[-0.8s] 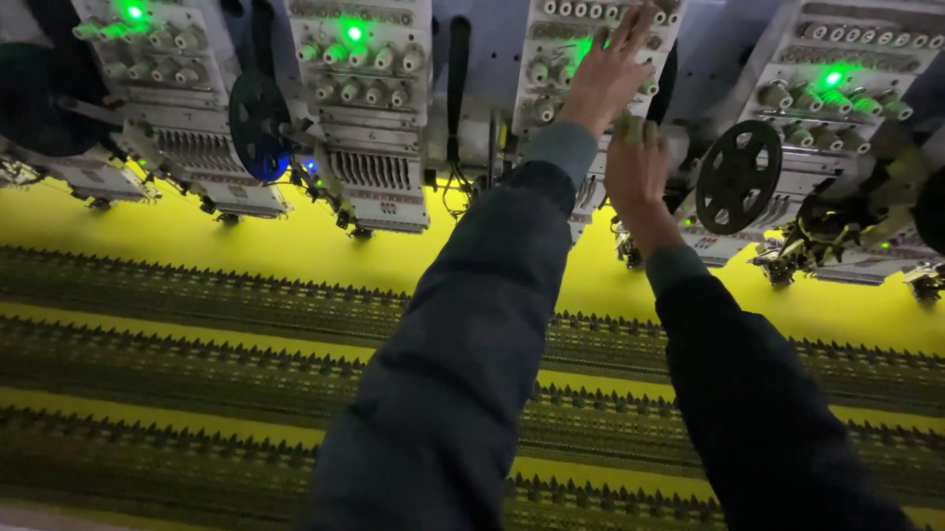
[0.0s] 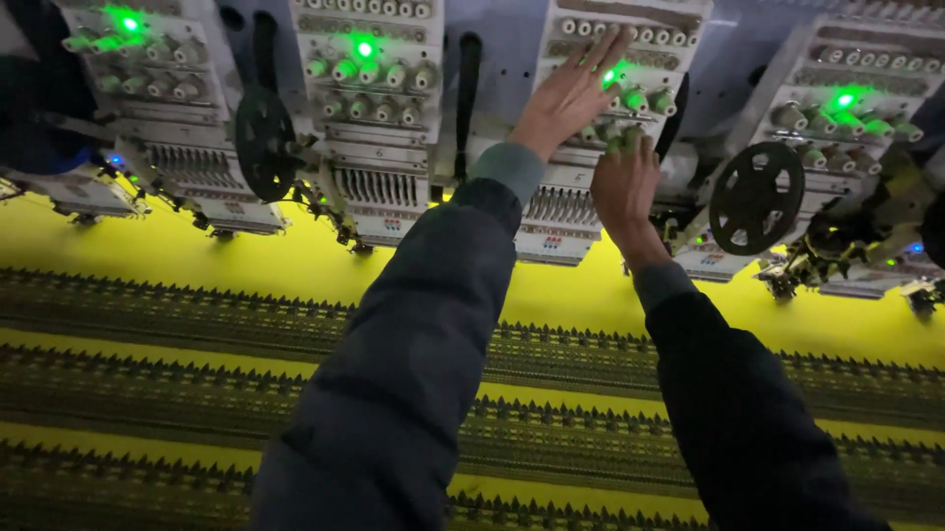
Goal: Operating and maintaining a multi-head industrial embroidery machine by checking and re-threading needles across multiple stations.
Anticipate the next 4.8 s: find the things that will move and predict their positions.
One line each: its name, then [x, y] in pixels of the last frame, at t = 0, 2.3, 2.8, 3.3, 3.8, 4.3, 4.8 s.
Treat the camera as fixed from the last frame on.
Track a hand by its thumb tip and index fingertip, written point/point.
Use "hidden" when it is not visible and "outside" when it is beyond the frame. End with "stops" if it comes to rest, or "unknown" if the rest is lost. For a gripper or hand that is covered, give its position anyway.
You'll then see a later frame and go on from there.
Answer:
left hand: [606, 79]/[628, 44] outside [374, 9]/outside [386, 85]/[402, 54] [368, 119]/[382, 96] [380, 119]/[383, 122] [397, 131]/[397, 109]
right hand: [615, 159]/[613, 149] [406, 118]/[420, 104] [402, 118]/[406, 118] [408, 114]/[405, 94] [403, 133]/[398, 113] [406, 148]/[411, 141] [403, 164]/[398, 130]

